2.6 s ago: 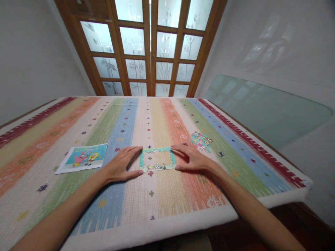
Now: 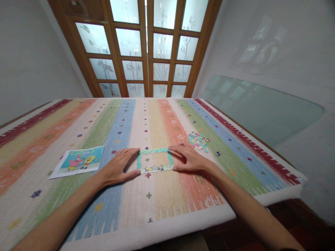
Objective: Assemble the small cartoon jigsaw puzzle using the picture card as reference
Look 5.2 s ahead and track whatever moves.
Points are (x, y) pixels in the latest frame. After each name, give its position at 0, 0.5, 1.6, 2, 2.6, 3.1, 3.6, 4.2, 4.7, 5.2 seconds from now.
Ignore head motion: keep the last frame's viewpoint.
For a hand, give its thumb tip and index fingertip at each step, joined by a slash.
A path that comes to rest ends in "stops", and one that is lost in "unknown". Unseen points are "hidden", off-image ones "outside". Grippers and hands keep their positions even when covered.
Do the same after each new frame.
small cartoon jigsaw piece: hidden hidden (197, 135) (191, 135) (157, 157) (153, 162) (153, 164) stops
left hand: (139, 171)/(140, 151) (134, 159)/(129, 165) (136, 160)/(137, 160) (140, 164)/(142, 163) (148, 180)/(153, 176) (151, 182)/(155, 178) stops
right hand: (174, 170)/(166, 151) (187, 141)/(185, 139) (196, 138)/(197, 138) (193, 137)/(191, 135) (159, 158)/(156, 158) (156, 162)/(152, 163) stops

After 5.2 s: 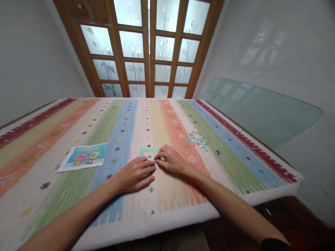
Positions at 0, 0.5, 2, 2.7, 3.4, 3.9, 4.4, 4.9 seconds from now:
small cartoon jigsaw piece: hidden hidden (197, 140) (183, 146) (154, 154) (154, 156) (156, 157) (155, 159)
right hand: (157, 161)/(155, 162) (157, 162)/(155, 163) (200, 141)/(197, 142) (186, 147)/(183, 148) (157, 155)/(154, 156) (155, 155)/(152, 158) (159, 149)/(157, 150) (159, 161)/(155, 163)

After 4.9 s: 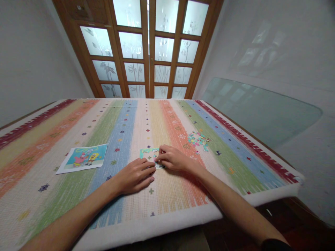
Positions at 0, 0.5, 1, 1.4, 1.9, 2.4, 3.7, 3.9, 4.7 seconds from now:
small cartoon jigsaw piece: hidden hidden hidden hidden (205, 138) (198, 134) (154, 154) stops
right hand: (159, 162)/(155, 164) (159, 160)/(156, 163) (187, 145)/(185, 145) (209, 142)/(205, 142) (205, 140)/(204, 139) (200, 135)/(199, 135) (157, 153)/(154, 154) stops

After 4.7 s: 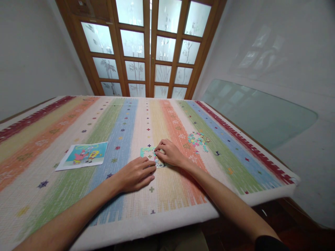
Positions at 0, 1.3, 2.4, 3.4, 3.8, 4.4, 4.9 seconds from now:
small cartoon jigsaw piece: hidden hidden hidden (206, 150) (204, 151) (186, 146) (158, 150)
right hand: (157, 153)/(155, 153) (167, 146)/(160, 148) (207, 138)/(204, 139) (207, 152)/(209, 153) (203, 154)/(205, 154) (187, 148)/(183, 147) (160, 154)/(157, 153)

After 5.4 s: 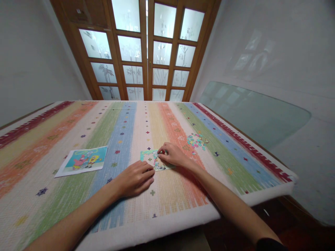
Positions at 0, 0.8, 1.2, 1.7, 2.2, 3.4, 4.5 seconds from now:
small cartoon jigsaw piece: hidden hidden hidden hidden hidden (199, 141) (158, 158)
left hand: (153, 179)/(156, 178) (153, 178)/(155, 178) (153, 177)/(154, 179) (152, 177)/(152, 180) (152, 175)/(152, 180) (148, 169)/(147, 173) (153, 180)/(160, 166)
right hand: (160, 155)/(158, 156) (182, 143)/(179, 144) (194, 159)/(193, 160) (194, 155)/(195, 157) (203, 139)/(201, 140) (198, 140)/(200, 142) (159, 159)/(159, 161)

